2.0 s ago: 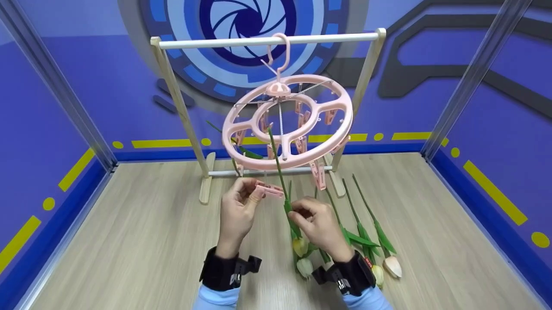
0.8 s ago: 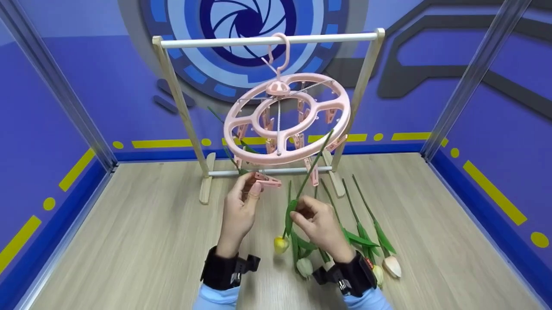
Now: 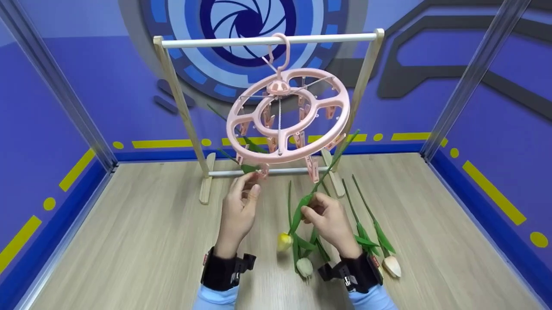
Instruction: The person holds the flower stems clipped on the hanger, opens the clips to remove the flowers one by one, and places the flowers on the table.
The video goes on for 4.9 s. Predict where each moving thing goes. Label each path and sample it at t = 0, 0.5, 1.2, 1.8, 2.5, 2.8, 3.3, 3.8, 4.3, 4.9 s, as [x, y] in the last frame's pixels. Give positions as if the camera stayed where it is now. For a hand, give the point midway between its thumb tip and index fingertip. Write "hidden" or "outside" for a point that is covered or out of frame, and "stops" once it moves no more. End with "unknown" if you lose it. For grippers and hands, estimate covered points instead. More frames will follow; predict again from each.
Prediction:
pale yellow tulip: [310, 197] [306, 201] [296, 216] [286, 222] [277, 228] [274, 229] [273, 232] [277, 233] stops
left hand: [261, 182] [257, 183] [254, 185] [252, 185] [252, 187] [252, 188] [252, 188] [247, 186] [234, 183] [230, 168]
right hand: [306, 212] [302, 214] [297, 225] [290, 230] [283, 236] [282, 239] [282, 239] [286, 238] [286, 238] [286, 227]

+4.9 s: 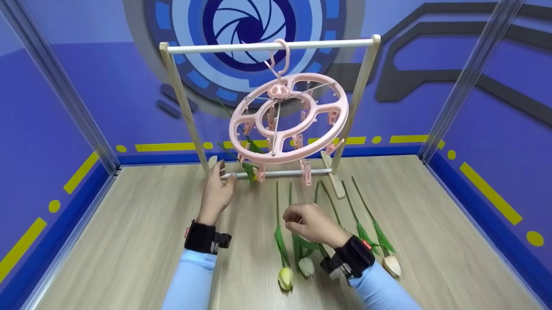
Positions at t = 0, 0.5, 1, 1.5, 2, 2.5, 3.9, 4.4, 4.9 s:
bright yellow tulip: [245, 164] [245, 164] [251, 169] [255, 183] [265, 190] [275, 199] stops
left hand: [232, 170] [241, 161] [246, 164] [251, 166] [263, 174] [269, 186] stops
right hand: [287, 227] [284, 219] [282, 220] [281, 217] [276, 210] [275, 213] [277, 215] stops

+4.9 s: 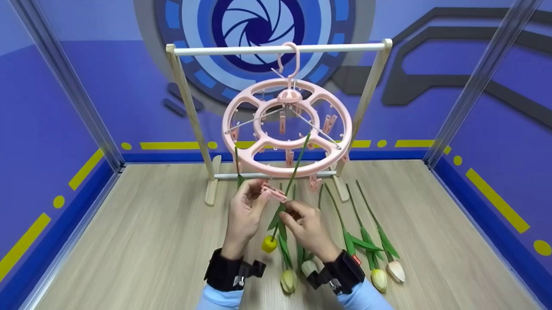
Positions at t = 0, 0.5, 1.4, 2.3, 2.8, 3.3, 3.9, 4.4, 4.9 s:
bright yellow tulip: [285, 200] [285, 199] [286, 201] [294, 207] [298, 213] [297, 218] [291, 221] [283, 224] [273, 227]
left hand: [271, 189] [271, 190] [271, 190] [268, 186] [265, 185] [261, 184] [252, 183] stops
right hand: [284, 216] [284, 216] [285, 221] [290, 223] [296, 228] [295, 231] [290, 232] [286, 233] [275, 232]

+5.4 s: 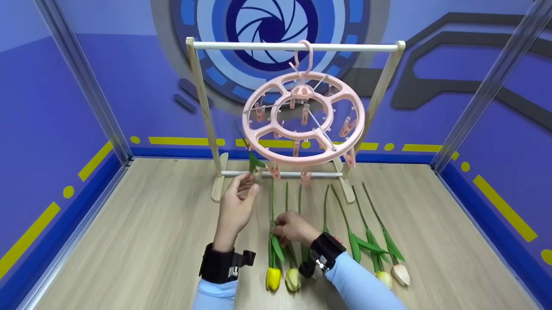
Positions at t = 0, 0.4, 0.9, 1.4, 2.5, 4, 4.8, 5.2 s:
bright yellow tulip: [273, 229] [269, 231] [267, 233] [265, 234] [255, 235] stops
pale pink tulip: [252, 157] [252, 157] [252, 157] [252, 157] [252, 157] [252, 157] [252, 157] [283, 184]
left hand: [258, 183] [258, 183] [258, 183] [258, 183] [252, 182] [242, 163] [249, 154] [259, 155]
right hand: [278, 234] [272, 235] [271, 237] [272, 238] [263, 245] [303, 181] [338, 172] [344, 170]

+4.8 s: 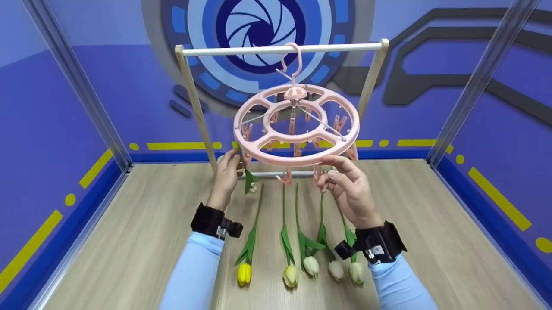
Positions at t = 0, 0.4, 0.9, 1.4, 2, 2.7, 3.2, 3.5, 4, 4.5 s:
pink round clip hanger: [296, 122] [297, 121] [294, 120] [288, 120] [290, 122] [287, 125] stops
pale pink tulip: [247, 172] [257, 178] [263, 184] [268, 189] [272, 192] [268, 188] stops
left hand: [243, 155] [253, 156] [259, 161] [263, 170] [265, 176] [261, 187] stops
right hand: [328, 169] [334, 167] [312, 185] [291, 202] [279, 203] stops

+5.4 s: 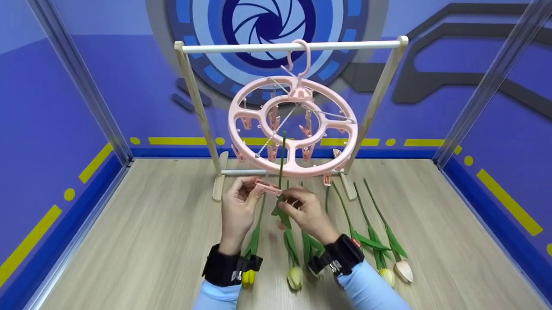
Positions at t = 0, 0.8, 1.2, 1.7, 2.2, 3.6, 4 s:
left hand: [265, 185] [265, 185] [265, 185] [265, 185] [265, 185] [258, 178] [253, 179]

